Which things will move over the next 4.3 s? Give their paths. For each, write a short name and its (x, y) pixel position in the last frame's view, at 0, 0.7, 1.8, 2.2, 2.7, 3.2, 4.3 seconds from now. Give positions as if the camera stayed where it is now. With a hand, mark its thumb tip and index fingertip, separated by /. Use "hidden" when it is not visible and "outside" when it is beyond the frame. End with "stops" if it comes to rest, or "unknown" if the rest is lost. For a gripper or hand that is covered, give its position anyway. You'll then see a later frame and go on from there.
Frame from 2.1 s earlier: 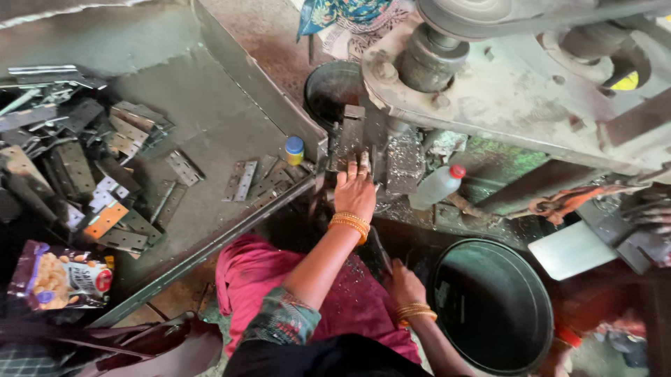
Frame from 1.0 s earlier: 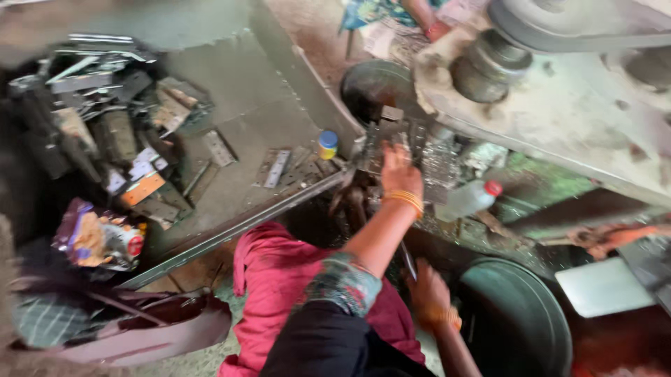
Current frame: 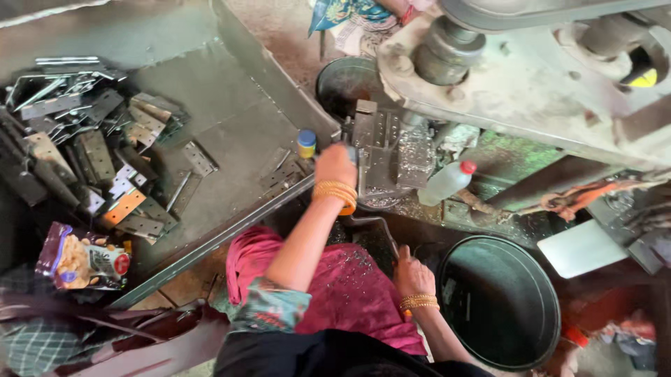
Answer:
bent metal lever handle: (390, 239) (395, 220) (387, 243) (389, 244) (392, 246) (393, 224) (394, 238)
shiny steel hinge: (349, 157) (382, 157) (379, 145) (382, 138) (390, 132) (381, 171) (380, 159)
left hand: (346, 156)/(345, 153) (395, 185)/(378, 180) (382, 168)/(380, 158) (379, 165)/(377, 161) (390, 150)/(388, 130) (380, 191)/(390, 179) (382, 185)/(375, 180)
right hand: (398, 263)/(405, 256) (406, 243)/(410, 241) (395, 262)/(405, 256) (394, 258)/(405, 254) (396, 260)/(407, 260) (408, 243)/(411, 235) (393, 261)/(404, 260)

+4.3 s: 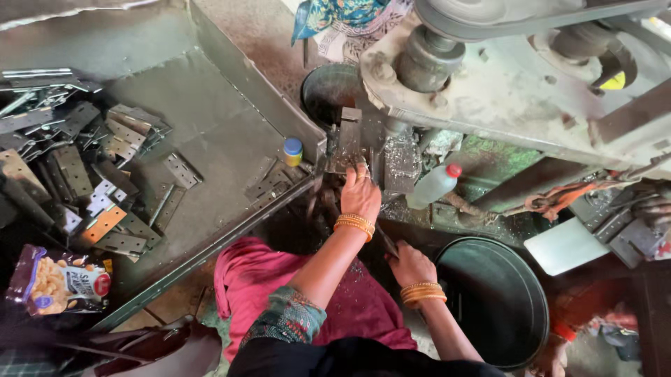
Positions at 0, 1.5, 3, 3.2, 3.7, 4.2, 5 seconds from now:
bent metal lever handle: (385, 240) (384, 240) (383, 248) (387, 230) (377, 249) (381, 240) (386, 224)
shiny steel hinge: (368, 162) (376, 130) (376, 130) hidden hidden hidden hidden
left hand: (371, 188)/(364, 183) (354, 168)/(353, 161) (372, 183)/(370, 177) (374, 180)/(368, 173) (367, 170)/(366, 161) (374, 153)/(373, 140) (377, 186)/(369, 176)
right hand: (385, 262)/(396, 261) (389, 267)/(397, 260) (388, 266)/(394, 262) (388, 257)/(400, 255) (387, 262)/(399, 259) (384, 261)/(395, 258) (400, 237)/(402, 227)

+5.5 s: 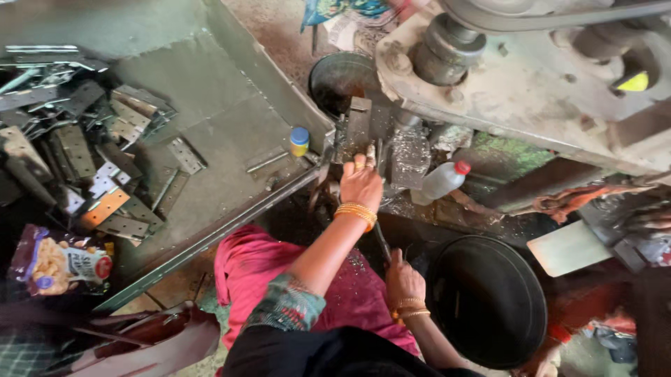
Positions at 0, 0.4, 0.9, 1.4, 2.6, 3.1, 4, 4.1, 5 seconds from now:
bent metal lever handle: (383, 242) (383, 238) (386, 228) (381, 248) (376, 237) (381, 245) (382, 246) (381, 236) (383, 226)
grey steel hinge: (267, 162) (267, 162) (267, 162) (267, 162) (354, 156) (375, 153) (376, 154) (371, 147) (371, 164)
left hand: (374, 178)/(373, 174) (375, 169)/(372, 163) (375, 161)/(373, 156) (382, 156)/(378, 148) (357, 170)/(356, 171) (377, 178)/(371, 167) (372, 169)/(369, 165) (369, 170)/(366, 166) (378, 182)/(363, 163)
right hand: (391, 263)/(398, 259) (389, 258)/(399, 255) (387, 256)/(397, 252) (387, 262)/(396, 250) (384, 262)/(390, 255) (391, 260)/(399, 254) (387, 260)/(396, 253) (388, 257)/(397, 251) (399, 247)/(399, 234)

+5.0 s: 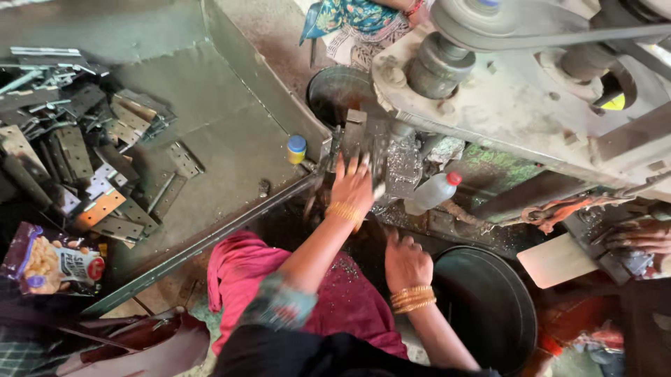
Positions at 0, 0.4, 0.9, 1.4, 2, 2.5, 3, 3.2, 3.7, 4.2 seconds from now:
bent metal lever handle: (382, 229) (395, 230) (384, 240) (373, 245) (385, 235) (367, 244) (365, 232) (412, 232) (412, 232) (395, 232)
grey steel hinge: (371, 168) (381, 154) (374, 156) (369, 148) (377, 137) stops
light steel hinge: (183, 160) (183, 160) (183, 160) (183, 160) (183, 160) (183, 160) (204, 155) (304, 180) (368, 183) (377, 160)
left hand: (378, 185)/(363, 166) (380, 171)/(377, 173) (375, 179)/(371, 175) (377, 174)/(370, 168) (377, 166)/(373, 156) (245, 165)/(239, 158) (218, 170)/(217, 158) (304, 199)/(294, 173) (363, 191)/(357, 181) (376, 186)/(371, 187)
right hand: (397, 251)/(398, 237) (399, 240)/(401, 231) (393, 259)/(401, 253) (385, 263)/(397, 261) (385, 265)/(398, 264) (381, 267)/(391, 264) (376, 253)/(390, 244) (333, 232)/(349, 200) (381, 218)/(397, 193) (396, 257)/(407, 251)

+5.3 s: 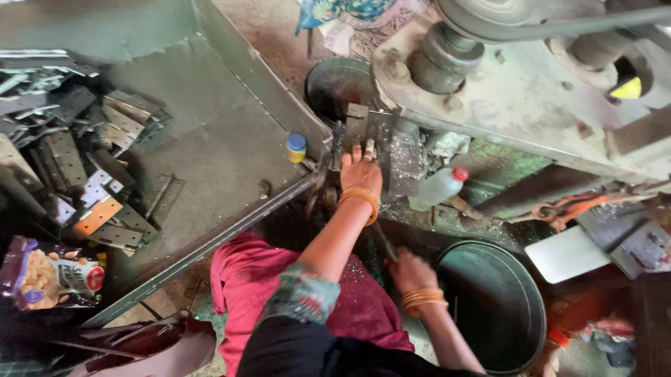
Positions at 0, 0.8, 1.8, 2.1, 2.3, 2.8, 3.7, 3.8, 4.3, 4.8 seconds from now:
bent metal lever handle: (384, 242) (391, 226) (377, 245) (383, 236) (378, 251) (370, 242) (384, 242) (386, 249) (391, 236) (389, 232)
light steel hinge: (374, 149) (381, 151) (368, 149) (369, 142) (370, 143) (378, 134) (378, 134) (378, 134) (378, 134) hidden
long dark steel hinge: (164, 199) (164, 199) (164, 199) (164, 199) (164, 199) (164, 199) (357, 154) (371, 160) (372, 172) (373, 151)
left hand: (372, 166)/(372, 157) (380, 171)/(381, 166) (372, 173)/(367, 173) (369, 169)/(365, 166) (371, 162)/(367, 154) (331, 165)/(330, 157) (353, 164)/(357, 153) (378, 174)/(376, 162) (373, 182)/(369, 176) (370, 178)/(368, 168)
right hand: (387, 261)/(399, 261) (396, 237)/(399, 232) (383, 260)/(395, 256) (381, 260)/(393, 260) (384, 260)/(394, 259) (378, 261)/(386, 261) (386, 264)/(395, 262) (388, 262)/(399, 259) (394, 250)/(403, 245) (385, 260)/(394, 259)

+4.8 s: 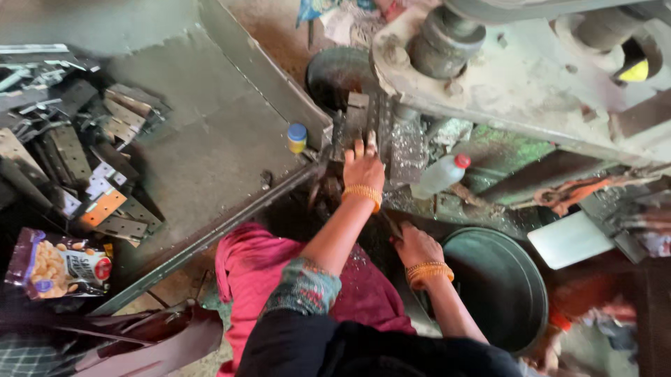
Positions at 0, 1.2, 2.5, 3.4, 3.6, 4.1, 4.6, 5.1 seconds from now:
bent metal lever handle: (391, 224) (387, 223) (389, 226) (381, 233) (383, 235) (385, 232) (387, 229) (389, 226)
long dark steel hinge: (375, 143) (372, 158) (374, 139) (361, 126) (363, 126) (383, 126) stops
bunch of steel hinges: (128, 114) (128, 114) (128, 114) (128, 114) (128, 114) (97, 95) (181, 158) (233, 166)
left hand: (372, 171)/(371, 161) (374, 175)/(366, 158) (370, 168)/(368, 165) (369, 147)/(366, 135) (368, 154)/(366, 144) (127, 94)/(108, 78) (221, 137)/(190, 128) (184, 141)/(180, 142)
right hand: (389, 253)/(398, 252) (401, 244)/(403, 234) (388, 251)/(402, 251) (389, 254)/(399, 248) (387, 257)/(397, 252) unknown

